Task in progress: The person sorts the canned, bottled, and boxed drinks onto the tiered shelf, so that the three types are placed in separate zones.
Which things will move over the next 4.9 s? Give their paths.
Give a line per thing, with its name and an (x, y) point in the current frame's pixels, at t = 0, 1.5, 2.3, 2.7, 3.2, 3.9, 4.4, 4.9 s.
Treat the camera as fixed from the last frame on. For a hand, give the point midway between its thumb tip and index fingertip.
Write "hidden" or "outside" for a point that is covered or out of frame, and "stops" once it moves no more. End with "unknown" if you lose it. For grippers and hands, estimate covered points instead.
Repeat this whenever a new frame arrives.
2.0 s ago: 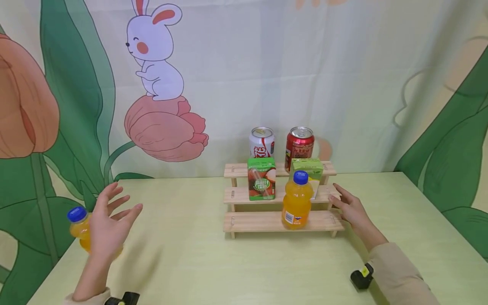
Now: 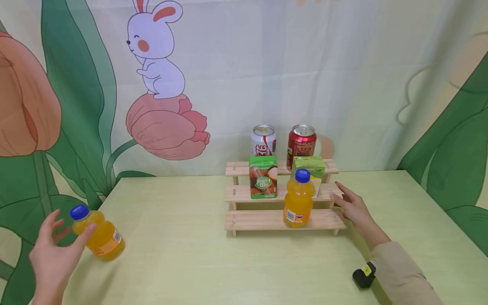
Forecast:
orange drink bottle with blue cap: (99, 235) (97, 234) (102, 227) (106, 223) (114, 221) (136, 217) (151, 215) (166, 210)
left hand: (87, 212) (105, 214) (112, 209) (114, 205) (124, 202) (145, 199) (160, 198) (175, 195)

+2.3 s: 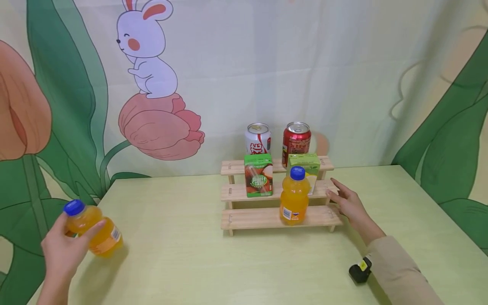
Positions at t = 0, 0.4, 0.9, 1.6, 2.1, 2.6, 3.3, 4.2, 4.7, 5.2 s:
orange drink bottle with blue cap: (95, 230) (98, 226) (107, 223) (129, 219) (145, 216) (160, 211) (174, 210) (187, 210) (196, 209) (206, 207)
left hand: (106, 211) (108, 207) (118, 204) (140, 200) (155, 199) (170, 195) (183, 196) (196, 196) (204, 195) (214, 193)

